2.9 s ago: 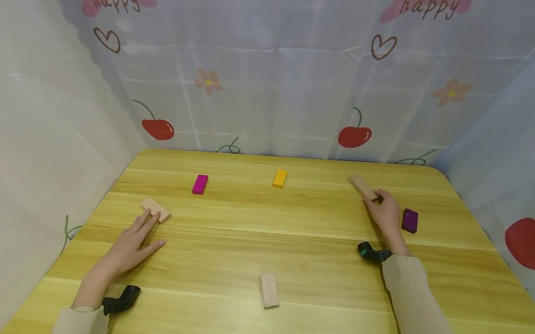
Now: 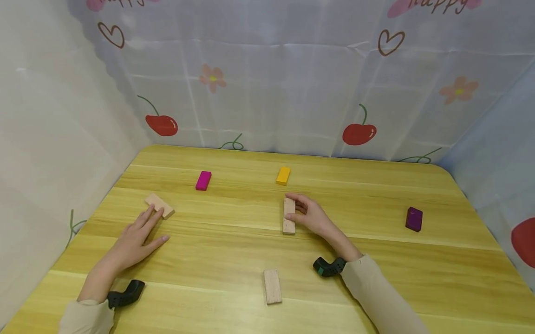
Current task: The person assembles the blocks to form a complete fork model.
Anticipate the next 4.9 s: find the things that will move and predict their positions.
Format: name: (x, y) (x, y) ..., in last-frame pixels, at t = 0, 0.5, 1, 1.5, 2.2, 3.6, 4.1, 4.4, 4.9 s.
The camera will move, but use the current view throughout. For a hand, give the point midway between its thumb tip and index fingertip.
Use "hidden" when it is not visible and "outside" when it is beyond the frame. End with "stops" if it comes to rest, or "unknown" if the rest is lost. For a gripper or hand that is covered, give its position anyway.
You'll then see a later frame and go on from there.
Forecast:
plain wooden block: (160, 206) (160, 206) (160, 206) (160, 206) (160, 206) (162, 206) (164, 205) (163, 205) (183, 196)
right hand: (288, 205) (287, 207) (287, 208) (287, 212) (289, 225) (288, 227) unknown

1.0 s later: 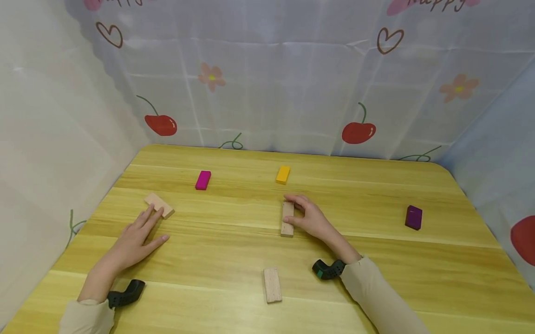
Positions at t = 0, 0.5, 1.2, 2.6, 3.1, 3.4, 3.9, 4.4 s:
plain wooden block: (160, 205) (160, 205) (160, 205) (162, 205) (164, 204) (163, 205) (183, 196) (240, 191)
right hand: (286, 207) (286, 211) (289, 224) (288, 226) unknown

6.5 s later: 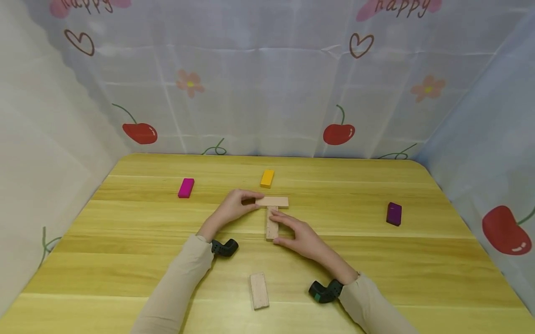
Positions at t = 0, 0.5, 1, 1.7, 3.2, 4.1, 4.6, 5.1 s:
plain wooden block: (259, 291) (259, 291) (259, 291) (259, 288) (272, 254) stops
left hand: (264, 200) (273, 206) (275, 211) stops

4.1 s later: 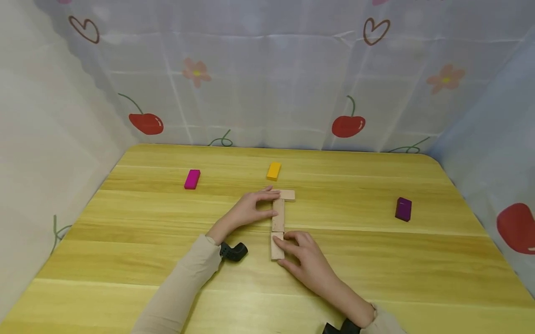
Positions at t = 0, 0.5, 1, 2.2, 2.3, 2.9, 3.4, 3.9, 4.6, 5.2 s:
dark purple block: (404, 209) (404, 209) (404, 209) (404, 209) (404, 209) (404, 209) (403, 209) (403, 209) (402, 206) (379, 185)
left hand: (281, 204) (281, 204) (281, 204) (282, 205) (282, 207) (283, 217) (283, 219) unknown
right hand: (277, 249) (277, 249) (278, 251) (308, 223) (320, 215) (394, 194) (406, 200) (406, 207) (406, 205) (383, 184)

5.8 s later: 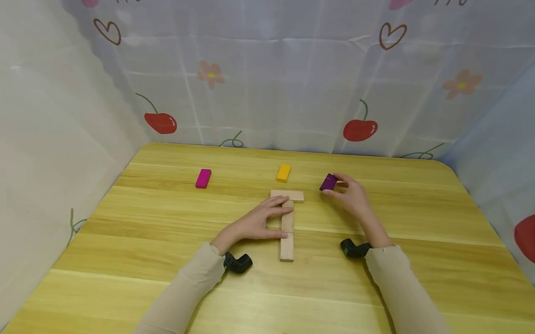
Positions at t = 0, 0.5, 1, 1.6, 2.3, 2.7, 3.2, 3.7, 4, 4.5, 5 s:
dark purple block: (329, 183) (311, 183) (307, 184) stops
right hand: (332, 182) (314, 181) (311, 180) (312, 180) (308, 194) (295, 216) stops

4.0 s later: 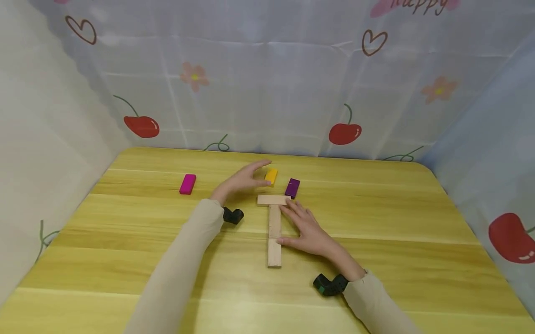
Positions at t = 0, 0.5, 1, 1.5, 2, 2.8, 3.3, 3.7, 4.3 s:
left hand: (273, 172) (274, 177) (273, 180) (274, 182) (277, 182) (270, 178) (212, 178) (197, 184) (193, 185)

